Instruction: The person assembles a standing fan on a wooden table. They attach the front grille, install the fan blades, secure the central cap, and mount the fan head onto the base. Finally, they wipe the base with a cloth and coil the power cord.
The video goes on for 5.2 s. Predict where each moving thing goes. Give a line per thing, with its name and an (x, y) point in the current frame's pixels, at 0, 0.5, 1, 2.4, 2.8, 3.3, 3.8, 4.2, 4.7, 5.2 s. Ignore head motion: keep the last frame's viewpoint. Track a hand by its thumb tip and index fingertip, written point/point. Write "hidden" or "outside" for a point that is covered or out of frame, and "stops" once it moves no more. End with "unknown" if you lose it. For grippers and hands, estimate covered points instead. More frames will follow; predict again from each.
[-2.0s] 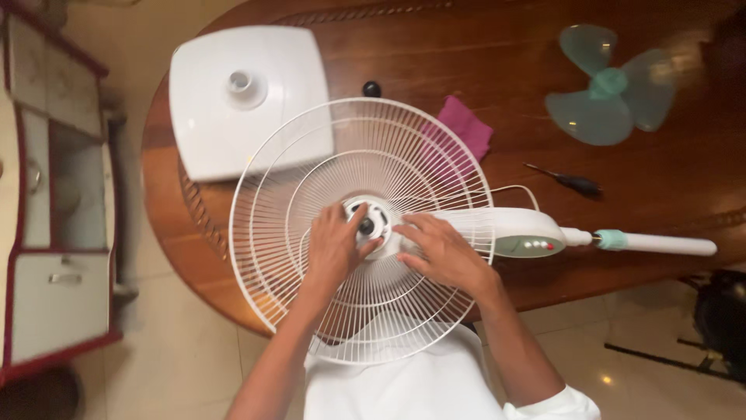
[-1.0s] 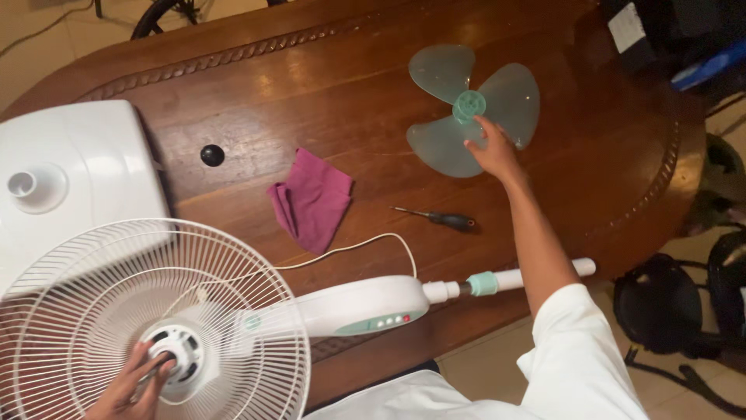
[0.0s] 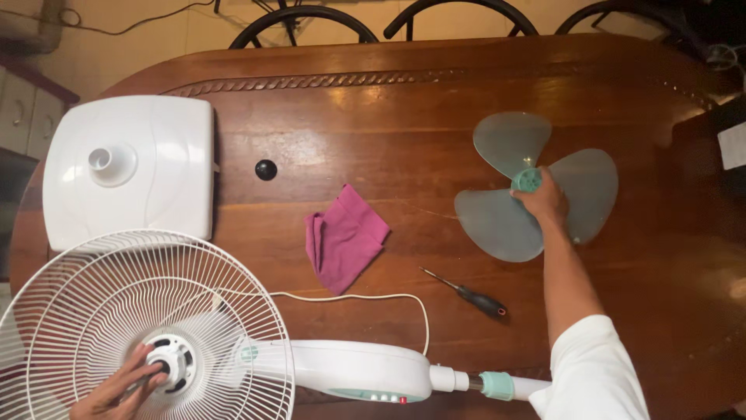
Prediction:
white standing fan body with wire grille and pole: (231, 359) (225, 345) (216, 354) (219, 350) (208, 357) (214, 356) (208, 371) (210, 361) (213, 371) (220, 376)
translucent teal three-blade propeller: (528, 181) (457, 163) (241, 292) (134, 368) (155, 360) (148, 381) (149, 372) (170, 347) (166, 351) (169, 344)
left hand: (159, 378)/(155, 363) (173, 344)/(168, 326) (181, 367)/(171, 325) (189, 374)/(184, 317) (171, 341)/(176, 324) (174, 332)/(178, 324) (174, 348)/(178, 336) (178, 344)/(183, 332) (183, 374)/(181, 338) (193, 377)/(178, 336)
right hand: (512, 194)/(540, 169) (441, 184)/(462, 136) (251, 329)/(236, 252) (113, 389)/(145, 344) (157, 361)/(163, 345) (137, 378)/(152, 367) (135, 371)/(156, 365) (165, 354)/(178, 336) (132, 350)/(189, 340) (139, 353)/(193, 332)

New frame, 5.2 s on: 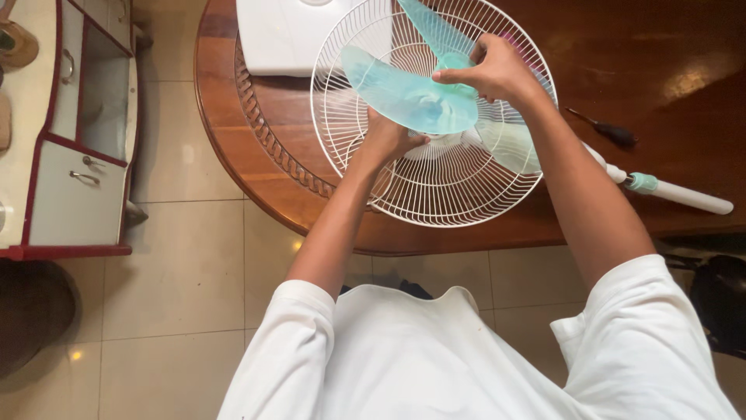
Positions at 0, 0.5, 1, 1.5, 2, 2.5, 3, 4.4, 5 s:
white standing fan body with wire grille and pole: (464, 134) (471, 133) (476, 134) (467, 149) (465, 141) (447, 118) (453, 80) (439, 70) (443, 98)
translucent teal three-blade propeller: (455, 77) (454, 81) (451, 95) (426, 119) (429, 131) (401, 112) (415, 84) (407, 83) (415, 110)
round black blade cap: (423, 2) (423, 2) (423, 2) (423, 2) (423, 2) (423, 2) outside outside (415, 113)
left hand: (428, 144)/(425, 99) (433, 123)/(433, 103) (407, 170)/(403, 146) (306, 115)/(303, 102) (442, 129)/(455, 91) (427, 18)/(439, 11) outside outside (392, 107)/(429, 99)
right hand: (438, 78)/(475, 67) (438, 86)/(474, 64) (430, 115)/(452, 70) (412, 143)/(432, 99) (420, 142)/(437, 120) (384, 136)/(403, 84) (392, 115)/(410, 62) (384, 113)/(435, 78) (391, 126)/(440, 115)

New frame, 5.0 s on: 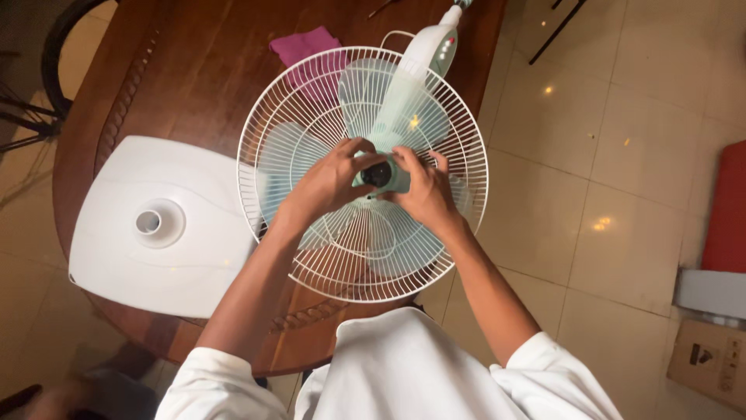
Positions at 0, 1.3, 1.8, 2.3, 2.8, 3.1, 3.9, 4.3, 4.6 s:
white standing fan body with wire grille and pole: (385, 146) (394, 151) (413, 146) (419, 154) (428, 138) (436, 137) (438, 136) (432, 129) (431, 130)
translucent teal three-blade propeller: (377, 173) (387, 179) (394, 176) (398, 182) (409, 173) (407, 164) (402, 159) (399, 158) (395, 159)
round black blade cap: (375, 173) (388, 175) (396, 171) (393, 176) (403, 166) (404, 133) (404, 154) (396, 153) (392, 154)
left hand: (370, 195)/(383, 161) (391, 197)/(379, 167) (400, 199)/(382, 169) (402, 193)/(390, 161) (420, 195)/(397, 151) (425, 185)/(389, 142) (415, 185)/(379, 143) (412, 179)/(376, 144) (412, 174)/(372, 147)
right hand: (378, 200)/(394, 154) (384, 200)/(399, 157) (392, 199)/(410, 154) (400, 207)/(396, 157) (422, 187)/(397, 148) (419, 154)/(400, 131) (427, 159)/(404, 140) (420, 160)/(397, 141) (414, 159)/(393, 140)

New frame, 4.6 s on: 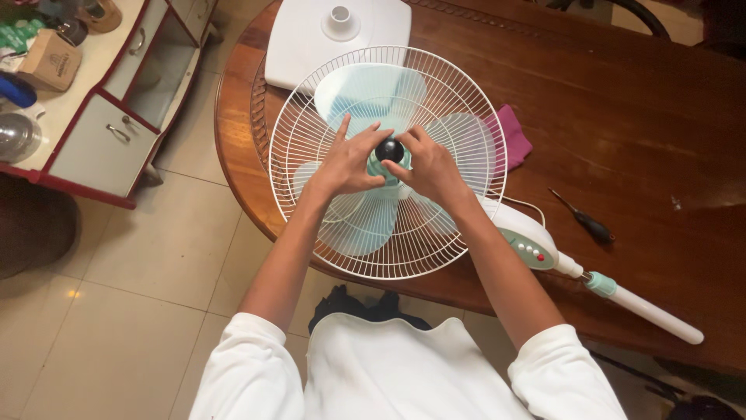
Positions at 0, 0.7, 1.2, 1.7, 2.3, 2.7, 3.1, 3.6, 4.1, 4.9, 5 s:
round black blade cap: (389, 150) (388, 158) (384, 153) (384, 154) (385, 154) (387, 156) (387, 154) (386, 158) (386, 156) (390, 161) (388, 166)
left hand: (380, 181)/(391, 130) (384, 187)/(396, 137) (383, 185)/(392, 135) (382, 185)/(387, 138) (383, 187)/(390, 143) (385, 189)/(384, 138) (383, 191)/(386, 129) (381, 191)/(387, 139) (381, 189)/(384, 141) (381, 191)/(398, 146) (381, 191)/(397, 152)
right hand: (386, 165)/(398, 139) (385, 174)/(396, 144) (387, 170)/(394, 140) (387, 171)/(394, 139) (396, 169)/(393, 142) (399, 170)/(403, 136) (393, 169)/(402, 131) (394, 169)/(402, 130) (394, 167)/(401, 132) (399, 171)/(408, 140) (406, 167)/(416, 133)

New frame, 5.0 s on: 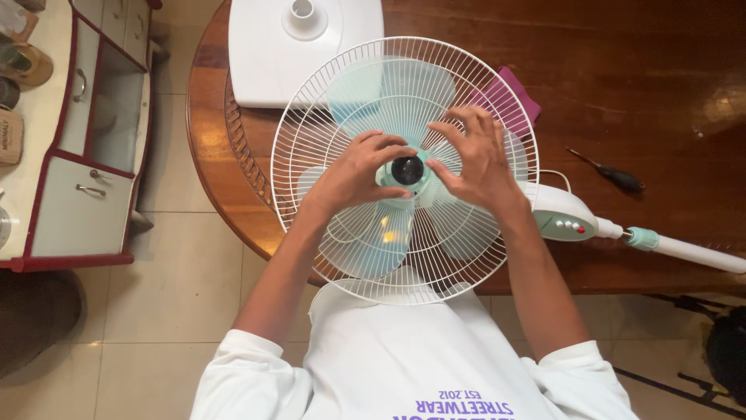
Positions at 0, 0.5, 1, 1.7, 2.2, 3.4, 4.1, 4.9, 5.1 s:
white standing fan body with wire grille and pole: (442, 187) (441, 184) (441, 185) (441, 185) (442, 185) (427, 188) (433, 186) (392, 182) (392, 182)
translucent teal three-blade propeller: (406, 173) (407, 172) (408, 174) (405, 174) (407, 169) (378, 196) (370, 192) (339, 210) (339, 210)
round black blade cap: (407, 169) (409, 165) (410, 166) (407, 171) (413, 165) (374, 209) (367, 203) (349, 216) (349, 216)
left hand: (403, 197)/(413, 153) (418, 179)/(409, 151) (417, 183)/(404, 158) (407, 189)/(410, 163) (423, 174)/(409, 155) (417, 206)/(384, 179) (423, 195)/(382, 178) (185, 56)/(188, 61) (180, 45)/(177, 52)
right hand: (425, 167)/(431, 129) (431, 173)/(440, 148) (432, 171)/(440, 146) (432, 171)/(439, 145) (433, 169)/(441, 144) (514, 225)/(526, 181) (522, 219)/(528, 170) (452, 81)/(443, 73) (388, 71)/(387, 64)

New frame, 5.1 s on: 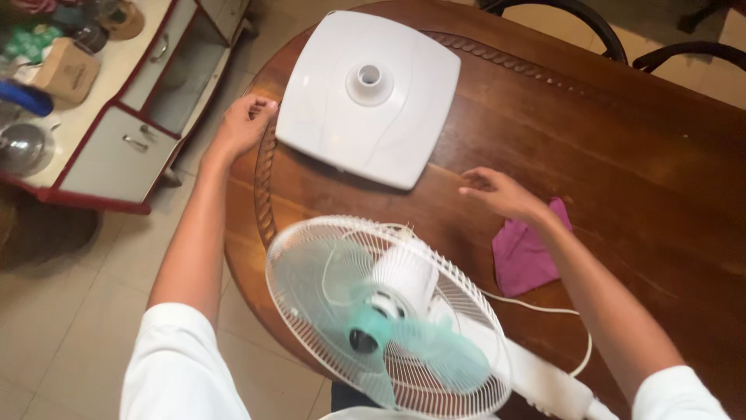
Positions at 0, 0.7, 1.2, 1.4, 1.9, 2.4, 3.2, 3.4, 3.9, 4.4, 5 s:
white square fan base: (368, 97) (354, 82) (344, 80) (343, 75) (421, 109) (558, 146) (630, 178) (624, 184) (636, 187) (635, 189) (663, 196)
magenta cloth: (528, 252) (479, 308) (472, 305) stops
left hand: (274, 106)/(270, 107) (284, 72)/(259, 65) (283, 70)/(278, 65) (286, 68)/(279, 61) (357, 111)/(336, 103) (498, 139)/(469, 129) (577, 175)/(534, 164) (567, 182)/(527, 176) (572, 179)/(537, 167) (563, 192)/(526, 174) (519, 368)/(500, 365)
right hand: (461, 192)/(463, 178) (505, 288)/(494, 284) (406, 129)/(421, 125) (407, 125)/(420, 122) (487, 161)/(494, 157) (623, 206)/(624, 198) (677, 233)/(686, 221) (671, 234)/(679, 220) (675, 236)/(681, 224) (661, 236)/(674, 227) (602, 414)/(621, 352)

